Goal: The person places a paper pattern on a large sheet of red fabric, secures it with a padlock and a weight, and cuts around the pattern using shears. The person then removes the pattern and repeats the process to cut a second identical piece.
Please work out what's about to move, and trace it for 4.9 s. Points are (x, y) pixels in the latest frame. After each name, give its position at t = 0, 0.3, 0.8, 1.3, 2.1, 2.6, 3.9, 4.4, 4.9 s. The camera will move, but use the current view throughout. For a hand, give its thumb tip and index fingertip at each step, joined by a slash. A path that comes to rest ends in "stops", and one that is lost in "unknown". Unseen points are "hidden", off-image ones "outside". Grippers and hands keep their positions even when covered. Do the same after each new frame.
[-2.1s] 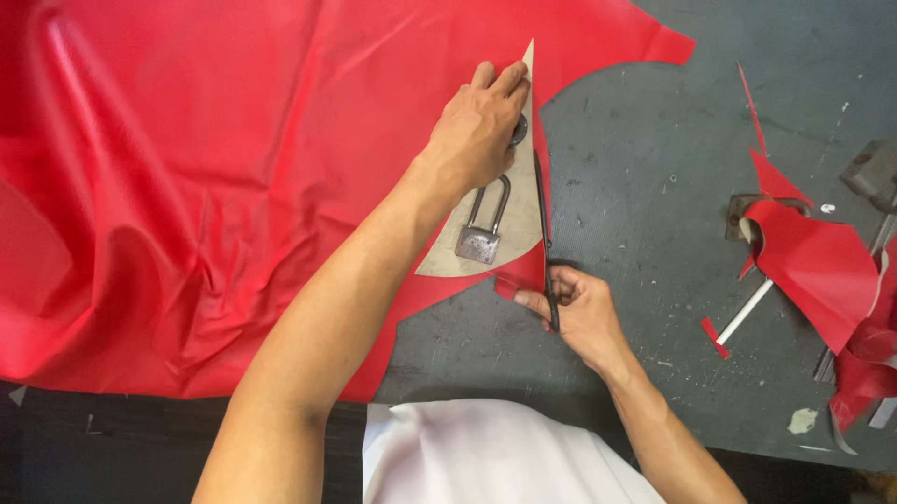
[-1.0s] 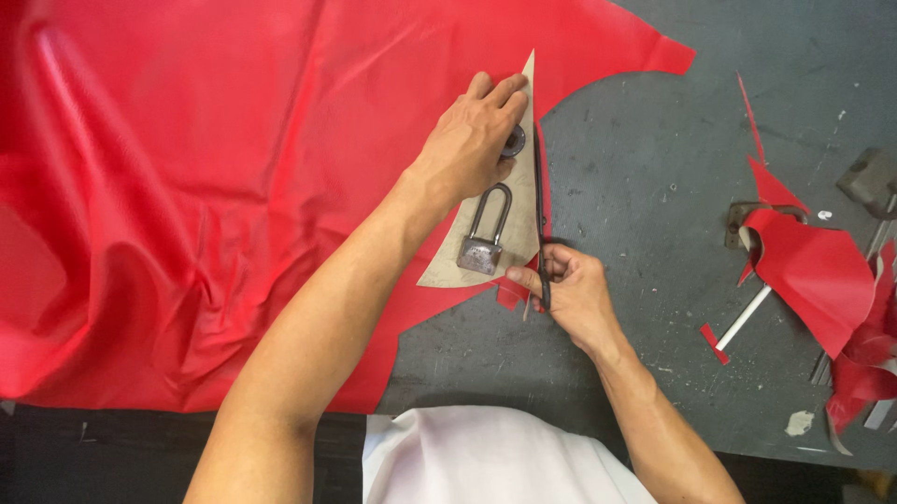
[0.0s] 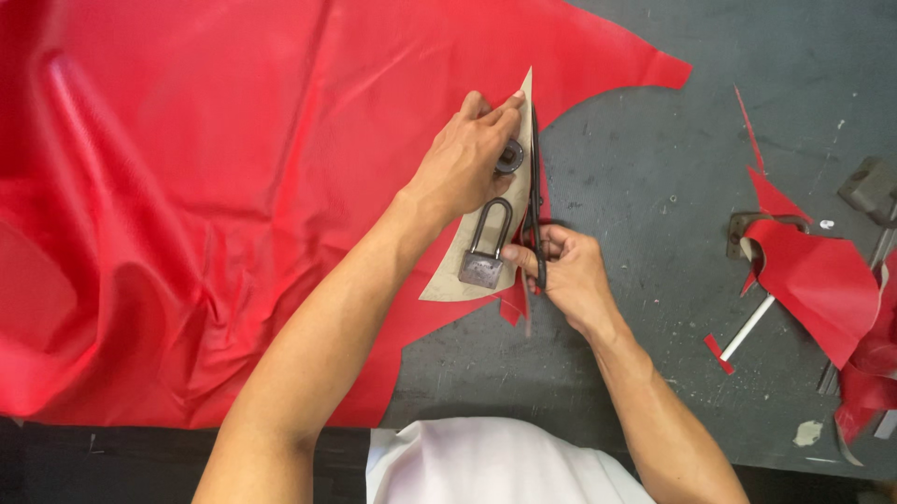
shears with red and black handles: (537, 204) (537, 191) (536, 171) (536, 161) (540, 156) (643, 270) (642, 186) (639, 187) (631, 191)
round metal socket weight: (510, 157) (510, 157) (510, 157) (510, 157) (510, 157) (522, 140) (609, 169) stops
left hand: (497, 182)/(510, 128) (499, 181)/(512, 132) (495, 182)/(513, 125) (499, 181)/(519, 112) (496, 183)/(505, 136) (518, 169)/(526, 111) (558, 298)/(516, 290) (563, 297)/(523, 287) (564, 291)/(520, 284)
right hand: (505, 248)/(512, 242) (504, 240)/(511, 235) (505, 224)/(512, 224) (504, 214)/(511, 210) (511, 203)/(522, 200) (615, 321)/(627, 315) (716, 197)/(672, 178) (712, 198)/(669, 179) (696, 208)/(654, 184)

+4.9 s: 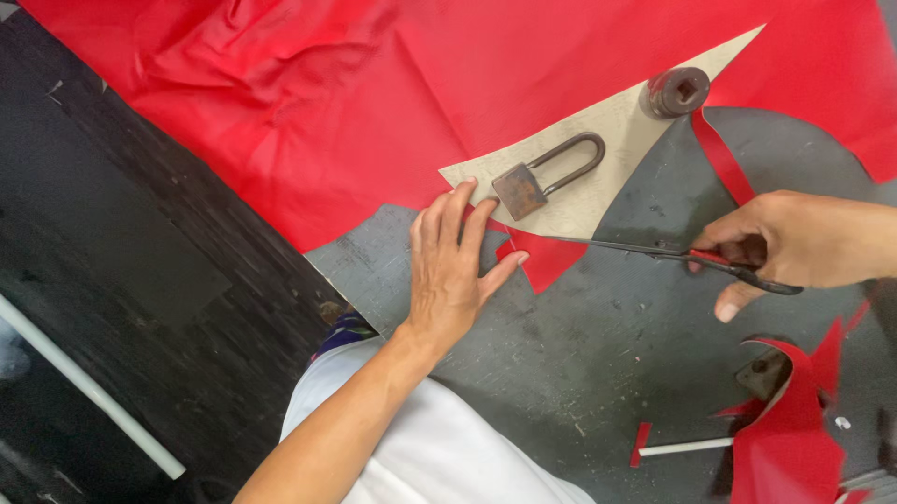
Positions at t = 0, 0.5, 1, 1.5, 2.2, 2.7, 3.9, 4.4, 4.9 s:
shears with red and black handles: (670, 253) (646, 257) (617, 265) (599, 267) (594, 264) (594, 267) (552, 266) (539, 252) (536, 253)
left hand: (523, 259)/(491, 201) (522, 255)/(489, 199) (522, 253)/(486, 197) (520, 257)/(474, 187) (484, 230)/(482, 190) (472, 223)/(483, 195) (435, 201)/(483, 155) (437, 185)/(491, 150) (443, 183)/(492, 152)
right hand: (718, 314)/(698, 271) (686, 327)/(685, 288) (644, 333)/(645, 294) (612, 332)/(623, 303) (602, 336)/(616, 301) (602, 336)/(612, 302) (559, 333)/(572, 309) (545, 323)/(557, 300) (535, 323)/(545, 298)

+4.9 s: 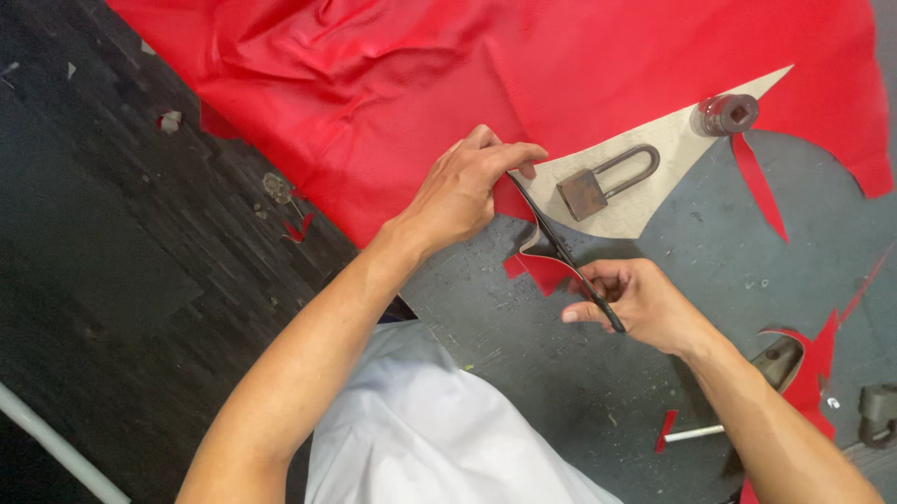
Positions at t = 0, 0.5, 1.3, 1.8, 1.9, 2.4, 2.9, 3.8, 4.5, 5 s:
shears with red and black handles: (563, 252) (506, 267) (467, 248) (461, 227) (462, 222) (459, 218) (445, 222) (454, 244) (523, 205) (552, 191)
left hand: (487, 181)/(540, 153) (504, 219)/(511, 169) (519, 157)/(565, 168) (591, 209)/(647, 219) (588, 206)/(638, 222) (583, 197)/(640, 223) (579, 218)/(642, 224) (581, 240)/(648, 243) (718, 146)/(799, 115) (747, 139)/(828, 99)
right hand: (565, 317)/(569, 296) (473, 322)/(483, 312) (398, 251)/(402, 249) (396, 215)/(400, 218) (393, 211)/(398, 215) (394, 202)/(395, 214) (408, 200)/(412, 206) (443, 208)/(446, 217) (463, 199)/(472, 206) (488, 187)/(491, 197)

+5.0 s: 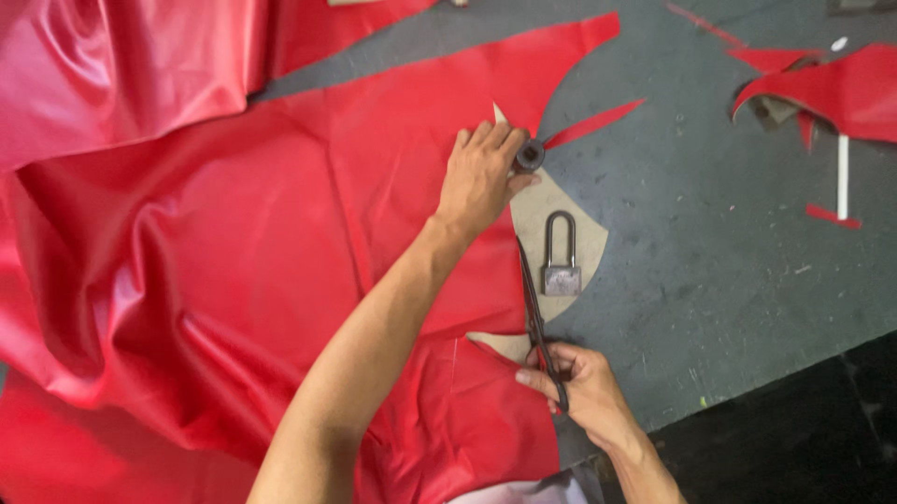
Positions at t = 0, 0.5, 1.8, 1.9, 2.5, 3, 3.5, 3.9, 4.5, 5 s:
shears with red and black handles: (535, 322) (539, 318) (536, 294) (538, 294) (545, 286) (541, 268) (536, 245) (531, 232) (529, 210) (529, 191)
left hand: (535, 184)/(524, 141) (531, 179)/(521, 132) (523, 178)/(517, 142) (521, 178)/(517, 143) (478, 156)/(515, 132) (469, 159)/(509, 131) (469, 153)/(508, 124) (468, 152)/(506, 121) (468, 156)/(492, 99) (462, 143)/(477, 83)
right hand: (519, 376)/(527, 371) (520, 366)/(529, 362) (520, 343)/(525, 340) (520, 345)/(528, 342) (526, 331)/(532, 328) (523, 314)/(529, 315) (518, 289)/(526, 292) (513, 275)/(523, 278) (512, 256)/(524, 262) (509, 233)/(520, 240)

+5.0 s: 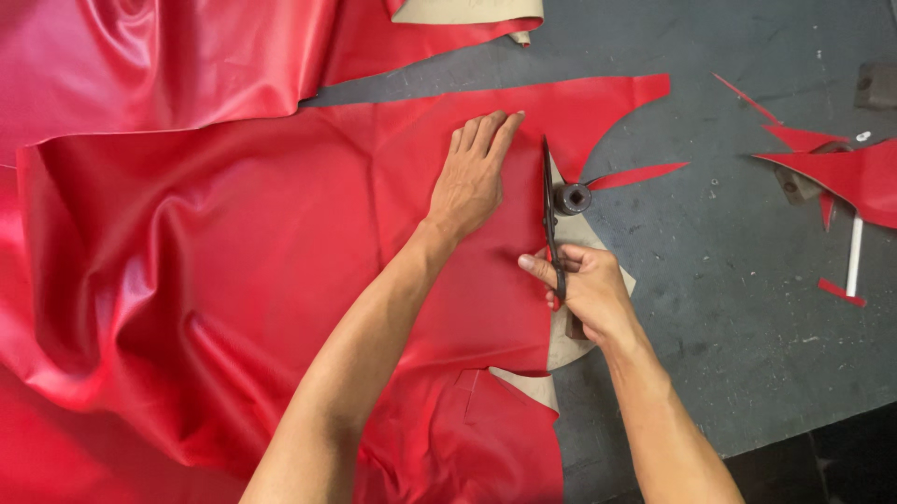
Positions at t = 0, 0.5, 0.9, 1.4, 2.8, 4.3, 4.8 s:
shears with red and black handles: (551, 224) (572, 289) (603, 319) (742, 304) (793, 339) stops
long-shackle padlock: (575, 325) (575, 325) (638, 319) (788, 309) (804, 269) stops
round metal socket weight: (572, 199) (572, 199) (572, 199) (728, 235) (765, 210) stops
triangular pattern piece, beige with red reverse: (583, 238) (583, 238) (583, 238) (572, 313) (629, 337) (543, 356) (545, 357)
white marking pen: (855, 255) (855, 255) (855, 255) (855, 255) (841, 405) (722, 443) (725, 467)
left hand: (487, 166)/(515, 112) (547, 146)/(553, 116) (598, 237)/(610, 196) (564, 378)/(566, 352) (635, 402)/(619, 388) (632, 435)/(604, 365) (634, 438)/(607, 367)
right hand: (525, 261)/(533, 270) (543, 335)/(554, 332) (572, 339)/(583, 333) (717, 355)/(764, 331) (828, 400)/(808, 366) (675, 417)/(658, 404) (678, 433)/(661, 418)

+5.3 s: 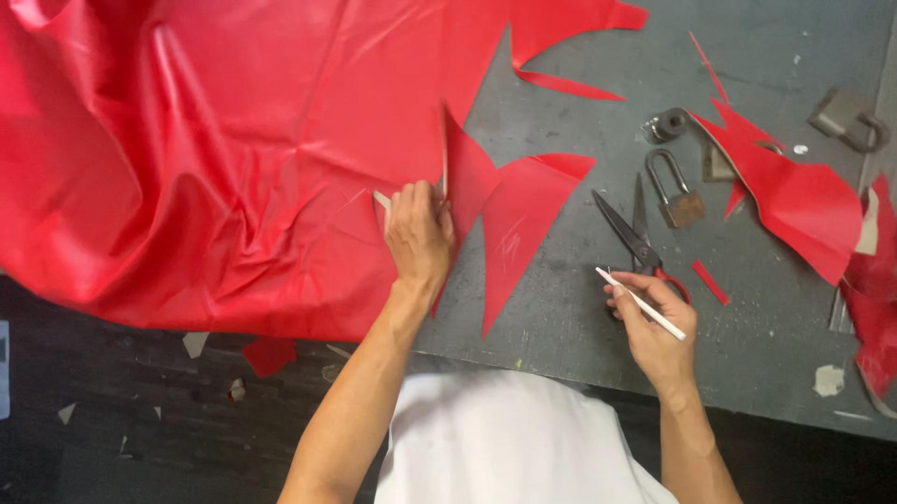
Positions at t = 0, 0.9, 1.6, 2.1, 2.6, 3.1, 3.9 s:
triangular pattern piece, beige with red reverse: (464, 182) (653, 299) hidden hidden hidden hidden hidden
triangular red fabric piece: (526, 217) (612, 378) hidden hidden hidden hidden hidden
large red fabric sheet: (210, 154) (210, 154) (210, 154) (387, 69) (267, 86) (274, 93) (322, 129)
white marking pen: (641, 304) (684, 353) (768, 449) (656, 432) (691, 435) (467, 274) (539, 288)
left hand: (444, 207)/(437, 201) (613, 339)/(641, 326) (395, 163)/(393, 150) (369, 117)/(365, 75) (398, 29)/outside (314, 15)/outside (332, 214)/(326, 167)
right hand: (620, 292)/(617, 277) (625, 350)/(660, 319) (747, 434)/(770, 432) (636, 413)/(646, 404) (660, 410)/(667, 397) (435, 295)/(449, 241) (507, 286)/(522, 256)

